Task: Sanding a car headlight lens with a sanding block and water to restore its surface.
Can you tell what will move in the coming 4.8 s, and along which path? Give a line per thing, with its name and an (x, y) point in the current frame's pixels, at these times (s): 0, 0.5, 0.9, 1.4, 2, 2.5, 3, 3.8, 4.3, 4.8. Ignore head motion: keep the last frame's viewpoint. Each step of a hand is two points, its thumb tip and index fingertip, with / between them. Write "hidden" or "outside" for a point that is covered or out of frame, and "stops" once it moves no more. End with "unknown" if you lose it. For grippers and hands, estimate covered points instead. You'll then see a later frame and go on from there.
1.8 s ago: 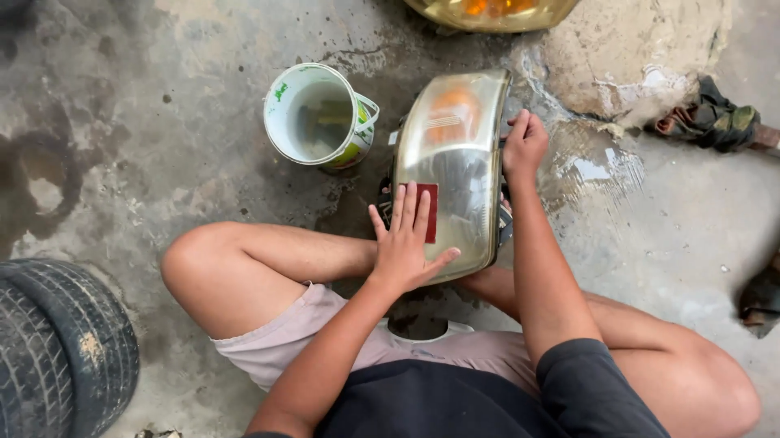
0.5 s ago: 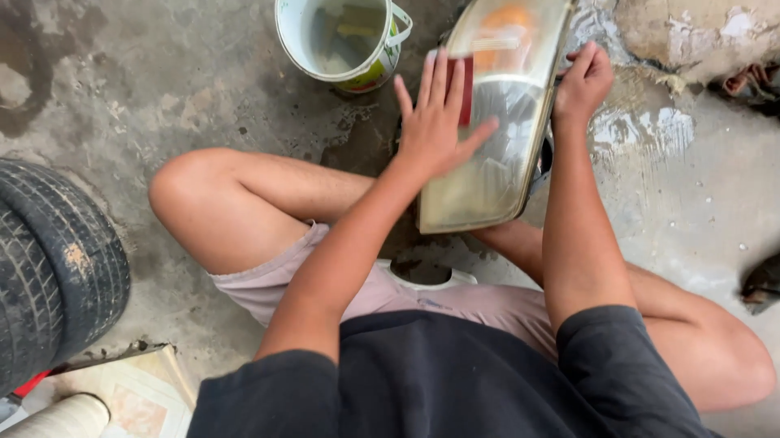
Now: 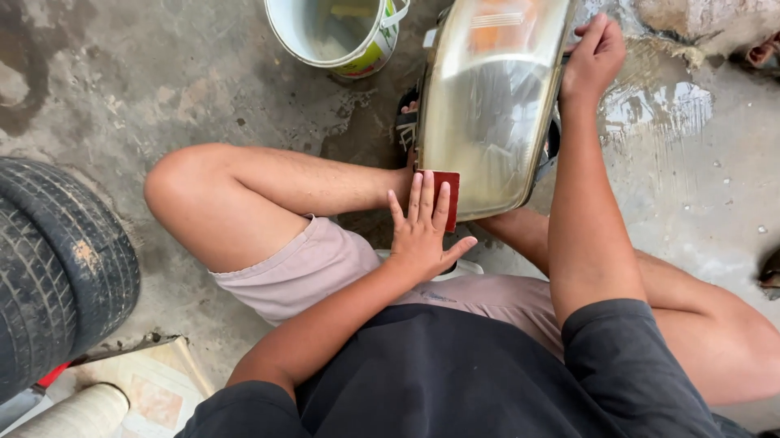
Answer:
dark red sanding block: (436, 201) (463, 42) (436, 210) (459, 42) (449, 202) (475, 39) (456, 182) (475, 190) (499, 136) (532, 29)
left hand: (473, 242)/(443, 184) (510, 87)/(461, 24) (469, 250)/(444, 193) (501, 79)/(459, 25) (478, 259)/(458, 192) (520, 90)/(494, 19) (487, 231)/(479, 168) (490, 246)/(496, 185) (523, 206)/(519, 130) (560, 103)/(547, 33)
right hand: (602, 18)/(579, 36) (603, 8)/(580, 28) (597, 19)/(577, 30) (592, 16)/(571, 34) (586, 17)/(564, 34) (592, 13)/(567, 28) (585, 15)/(560, 29) (586, 20)/(562, 33) stops

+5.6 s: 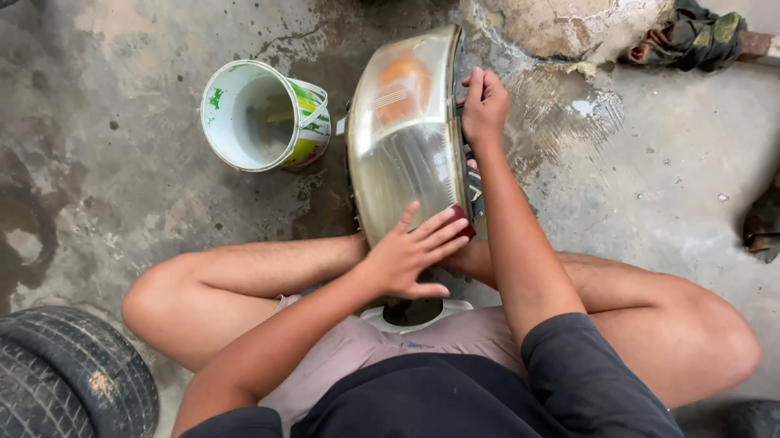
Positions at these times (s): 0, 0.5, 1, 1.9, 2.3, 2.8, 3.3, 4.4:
dark red sanding block: (452, 229) (447, 241) (427, 219) (414, 209) (397, 116) (399, 173) (389, 177) (378, 126)
cloudy car headlight: (407, 141) (410, 141) (406, 145) (417, 138) (423, 145) (422, 133) (422, 140) (427, 139)
left hand: (453, 284)/(467, 224) (442, 276)/(461, 237) (442, 260)/(444, 209) (459, 255)/(431, 197) (455, 147)/(410, 100) (449, 209)/(411, 162) (440, 208)/(399, 159) (435, 162)/(386, 114)
right hand: (474, 74)/(463, 88) (476, 73)/(465, 86) (475, 69)/(463, 84) (479, 60)/(468, 76) stops

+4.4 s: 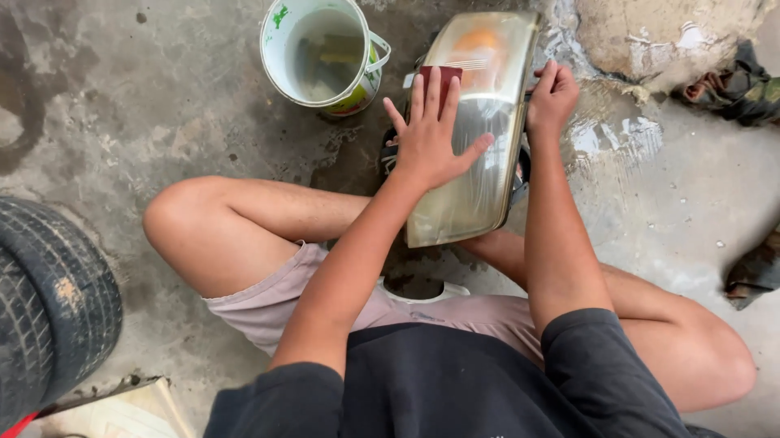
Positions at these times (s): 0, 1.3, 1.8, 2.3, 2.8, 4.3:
dark red sanding block: (439, 95) (437, 85) (432, 184) (439, 193) (439, 224) (436, 180)
left hand: (485, 147)/(450, 85) (481, 140)/(444, 77) (465, 226)/(442, 165) (464, 233)/(451, 178) (459, 272)/(453, 216) (483, 227)/(458, 164)

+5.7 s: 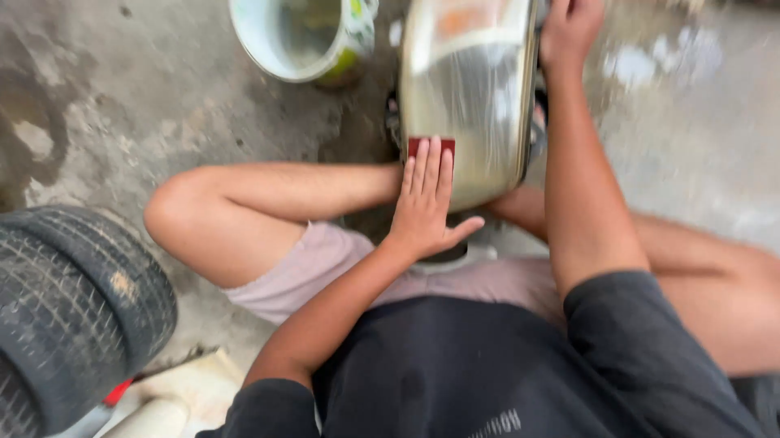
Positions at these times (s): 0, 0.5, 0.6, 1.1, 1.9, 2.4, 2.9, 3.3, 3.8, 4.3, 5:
dark red sanding block: (430, 164) (447, 74) (451, 164) (452, 136) (469, 176) (480, 179) (495, 161) (499, 20) (507, 29) (499, 29) (509, 38)
left hand: (483, 214)/(445, 145) (507, 138)/(463, 68) (500, 212)/(467, 142) (509, 184)/(470, 115) (509, 218)/(485, 156) (512, 235)/(497, 169) (525, 217)/(513, 149) (536, 79)/(522, 19) (539, 105)/(525, 33) (524, 107)/(520, 29) (537, 118)/(529, 39)
right hand: (563, 2)/(549, 17) outside/(545, 6) outside/(544, 7) outside/(538, 6) outside/(531, 6) outside/(536, 3) outside/(533, 7) outside/(537, 7) outside/(535, 4) stops

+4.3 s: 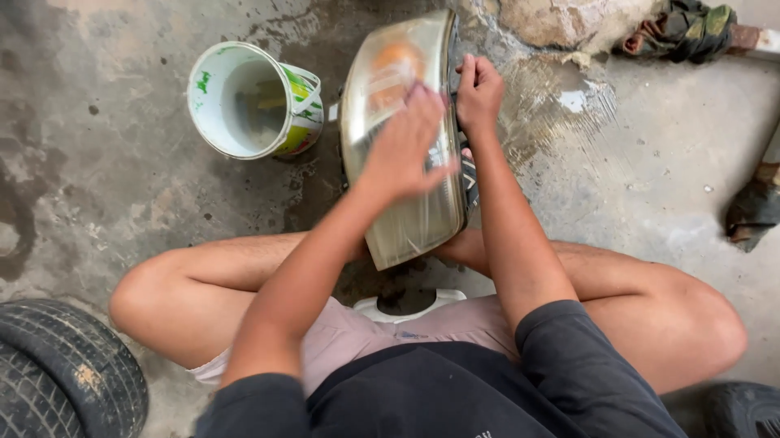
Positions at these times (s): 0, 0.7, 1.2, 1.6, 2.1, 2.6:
dark red sanding block: (422, 107) (431, 113) (424, 104) (432, 181) (426, 230) (432, 244)
left hand: (454, 169)/(440, 104) (467, 178)/(449, 112) (463, 171)/(443, 110) (453, 233)/(448, 176) (447, 281)/(439, 223) (451, 299)/(446, 237)

